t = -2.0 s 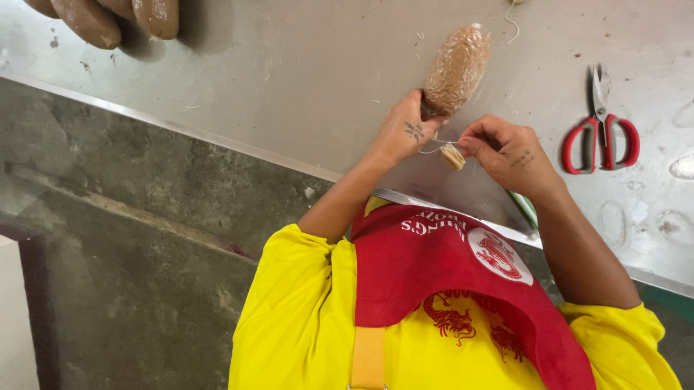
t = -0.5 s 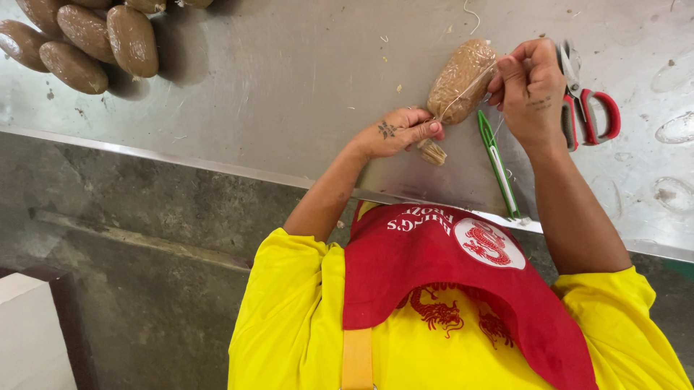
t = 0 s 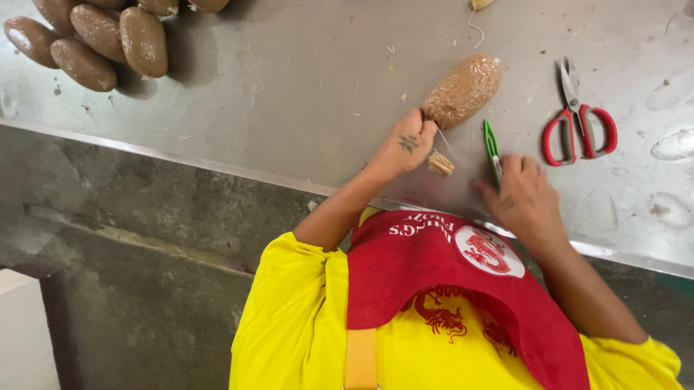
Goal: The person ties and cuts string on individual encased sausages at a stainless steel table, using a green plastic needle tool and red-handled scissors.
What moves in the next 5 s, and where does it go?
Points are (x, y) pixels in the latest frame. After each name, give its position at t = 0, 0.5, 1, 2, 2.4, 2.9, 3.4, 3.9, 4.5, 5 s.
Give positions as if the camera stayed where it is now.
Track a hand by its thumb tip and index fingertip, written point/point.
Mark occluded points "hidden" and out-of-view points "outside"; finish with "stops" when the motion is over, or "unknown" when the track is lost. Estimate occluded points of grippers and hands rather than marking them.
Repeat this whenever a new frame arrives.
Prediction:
brown encased sausage: (463, 90) (451, 73) (444, 29) (438, 1) outside (568, 92) (488, 28) (513, 179) (513, 217) (523, 176)
green plastic needle tool: (494, 160) (617, 132) (653, 154) (608, 137) (572, 124) (663, 72) outside outside outside outside
white string: (445, 141) (504, 112) (515, 92) (515, 84) (452, 122) (484, 104) (516, 86) (526, 112) (551, 130) (565, 91)
left hand: (428, 121)/(425, 123) (417, 105)/(414, 122) (413, 68)/(408, 88) (403, 34)/(407, 58) (470, 48)/(471, 71) (474, 114)/(472, 118) (448, 66)/(453, 85) (470, 149)/(464, 154) (485, 175)/(482, 178) (490, 133)/(488, 137)
right hand: (481, 180)/(506, 161) (599, 152)/(598, 145) (627, 161)/(640, 164) outside (469, 114)/(464, 71) (583, 57)/(573, 70) (665, 76)/(640, 98) outside (679, 1)/outside outside

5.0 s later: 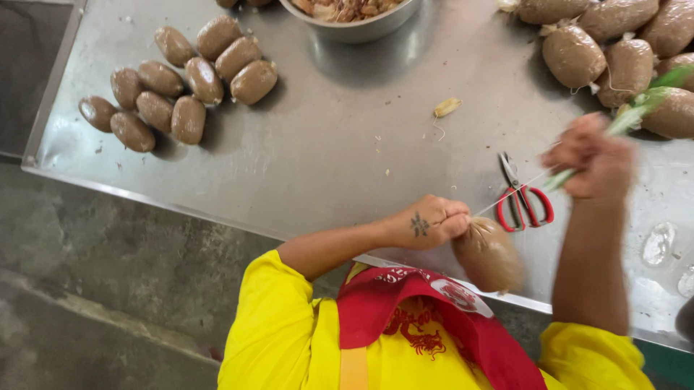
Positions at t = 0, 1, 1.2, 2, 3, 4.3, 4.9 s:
brown encased sausage: (488, 255) (431, 207) (441, 212) (451, 213) (457, 217) (445, 224) (446, 224)
green plastic needle tool: (618, 128) (572, 195) (505, 176) (513, 174) (562, 237) (474, 183) (469, 198)
white string: (510, 194) (478, 204) (459, 201) (474, 200) (479, 238) (430, 207) (433, 206)
left hand: (460, 218)/(459, 223) (419, 208)/(415, 198) (422, 218)/(422, 208) (433, 215)/(426, 219) (433, 231)/(423, 222) (427, 225)/(421, 214) (429, 225)/(432, 216)
right hand: (578, 133)/(589, 151) (593, 181)/(574, 174) (507, 189)/(508, 167) (542, 177)/(527, 182) (504, 247)/(503, 249) (445, 210)/(440, 180) (451, 210)/(454, 200)

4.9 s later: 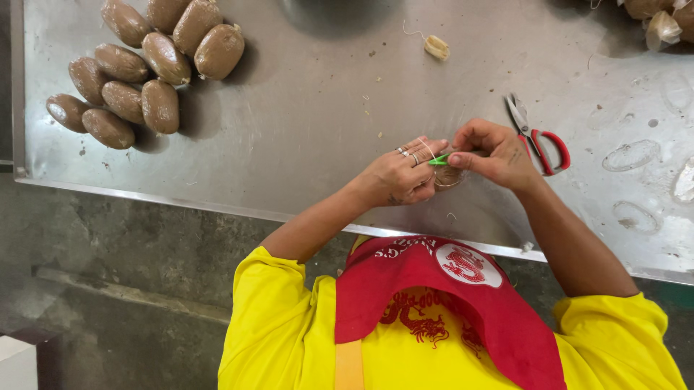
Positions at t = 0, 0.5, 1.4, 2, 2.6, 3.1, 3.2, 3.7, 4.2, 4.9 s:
brown encased sausage: (448, 173) (459, 164) (453, 139) (460, 133) (472, 133) (473, 134) (471, 134) (471, 137) (476, 133) (478, 130)
green plastic needle tool: (461, 158) (496, 136) (575, 200) (536, 204) stops
red-handled scissors: (534, 139) (534, 139) (534, 139) (519, 142) (488, 217) (432, 172) (431, 172) (444, 191) (460, 207) (450, 185)
white string: (432, 155) (460, 165) (467, 165) (440, 198) (445, 187) (433, 182) (431, 181) (420, 177) (430, 174) (430, 174)
pale casing end scrap: hidden hidden hidden hidden (424, 153) (425, 150) (424, 150) (396, 140) (369, 130) (369, 130)
left hand: (429, 177)/(431, 166) (439, 176)/(439, 167) (418, 147)/(415, 138) (432, 162)/(421, 132) (417, 170)/(409, 135) (428, 154)/(426, 150) (428, 155)/(426, 152) (401, 147)/(396, 134) (492, 160)/(478, 110) (492, 147)/(477, 107)
right hand: (452, 157)/(455, 145) (482, 118)/(476, 114) (556, 217)/(542, 199) (524, 160)/(539, 144) (501, 221)/(501, 234) (438, 174)/(448, 196) (437, 175)/(449, 197) (442, 200)/(459, 214) (456, 226)/(491, 228) (444, 193)/(477, 198)

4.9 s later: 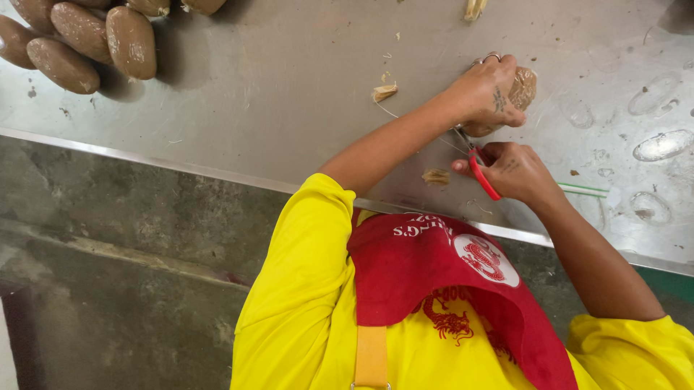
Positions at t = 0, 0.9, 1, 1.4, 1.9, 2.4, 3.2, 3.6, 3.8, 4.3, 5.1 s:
brown encased sausage: (504, 100) (466, 40) (446, 43) (472, 70) (464, 82) (464, 82) outside outside outside outside outside
brown encased sausage: hidden hidden hidden hidden hidden hidden hidden outside outside outside (540, 97)
red-handled scissors: (476, 163) (491, 179) (502, 177) (488, 175) (452, 157) (452, 178) (560, 126) (572, 162) (590, 143) stops
white string: (447, 143) (447, 143) (447, 143) (447, 143) (415, 147) (498, 167) stops
pale casing end scrap: (384, 93) (384, 93) (384, 93) (384, 93) (354, 129) (364, 130) (381, 131) stops
left hand: (517, 121)/(505, 73) (480, 13)/(477, 11) (457, 15)/(453, 12) (496, 80)/(471, 33) (408, 127)/(406, 128) (379, 85)/(360, 46) unknown
right hand: (459, 168)/(491, 174) (470, 189)/(504, 179) (475, 188)/(501, 177) (471, 182)/(490, 187) (440, 150)/(448, 177) (451, 199)/(473, 192) (548, 152)/(571, 139) (569, 186)/(591, 173) (614, 177)/(632, 166) outside (531, 119)/(543, 55)

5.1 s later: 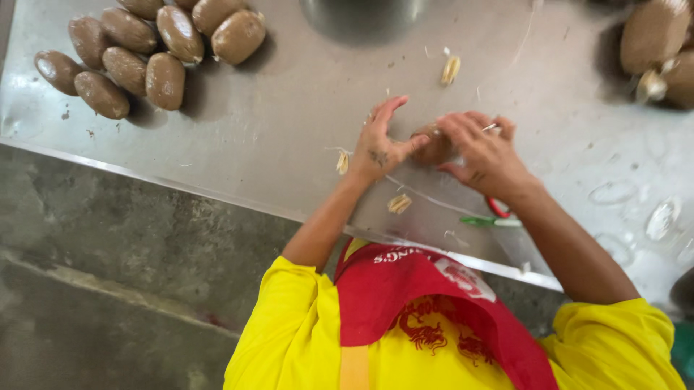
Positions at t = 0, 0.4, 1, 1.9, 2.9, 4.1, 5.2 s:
brown encased sausage: (439, 144) (441, 141) (438, 152) (444, 163) (434, 166) (415, 147) (425, 145)
red-handled scissors: (499, 204) (498, 186) (481, 176) (466, 194) (465, 204) (518, 177) (518, 177)
white string: (423, 197) (423, 197) (423, 197) (423, 197) (423, 197) (389, 198) (393, 192)
left hand: (418, 142)/(404, 106) (421, 154)/(427, 127) (444, 164)/(437, 130) (448, 191)/(439, 148) (423, 196)/(431, 146) (385, 178)/(380, 148) (403, 178)/(403, 188)
right hand: (449, 169)/(451, 121) (496, 202)/(512, 183) (483, 191)/(488, 179) (439, 207)/(467, 195) (447, 208)/(455, 217) (416, 214)/(409, 201) (414, 193)/(417, 190)

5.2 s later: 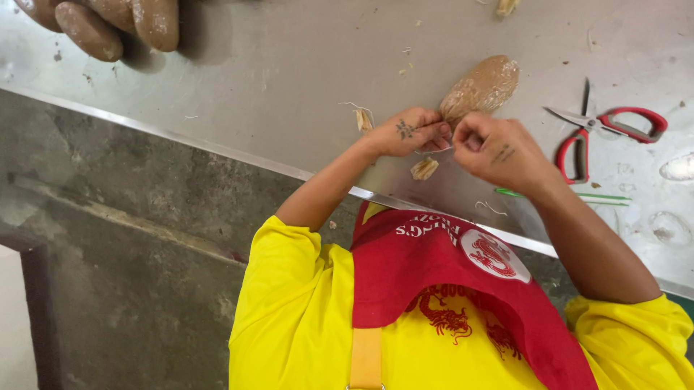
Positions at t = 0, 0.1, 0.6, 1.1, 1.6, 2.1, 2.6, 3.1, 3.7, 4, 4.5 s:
brown encased sausage: (480, 89) (482, 96) (475, 104) (482, 99) (490, 53) (563, 157) (512, 71) (507, 151) (524, 129) (551, 97) (593, 162)
green plastic needle tool: (575, 197) (575, 197) (575, 197) (562, 205) outside outside outside outside outside (568, 146) (555, 56)
white string: (436, 151) (456, 141) (475, 115) (511, 122) (534, 117) (616, 95) (551, 139) (580, 130) (583, 94) (541, 160) hidden
left hand: (448, 127)/(447, 138) (448, 132)/(449, 144) (448, 123)/(450, 153) (451, 126)/(446, 138) (454, 84)/(447, 108) (509, 161)/(494, 175) (475, 107)/(474, 132) (483, 152)/(473, 167) (473, 126)/(463, 148) (486, 136)/(475, 157) (501, 173)/(485, 185)
right hand: (460, 148)/(464, 144) (468, 137)/(473, 133) (489, 104)/(494, 101) (529, 206)/(534, 185) outside outside outside/(690, 147) outside outside (595, 85)/(596, 102) (542, 42)/(540, 53)

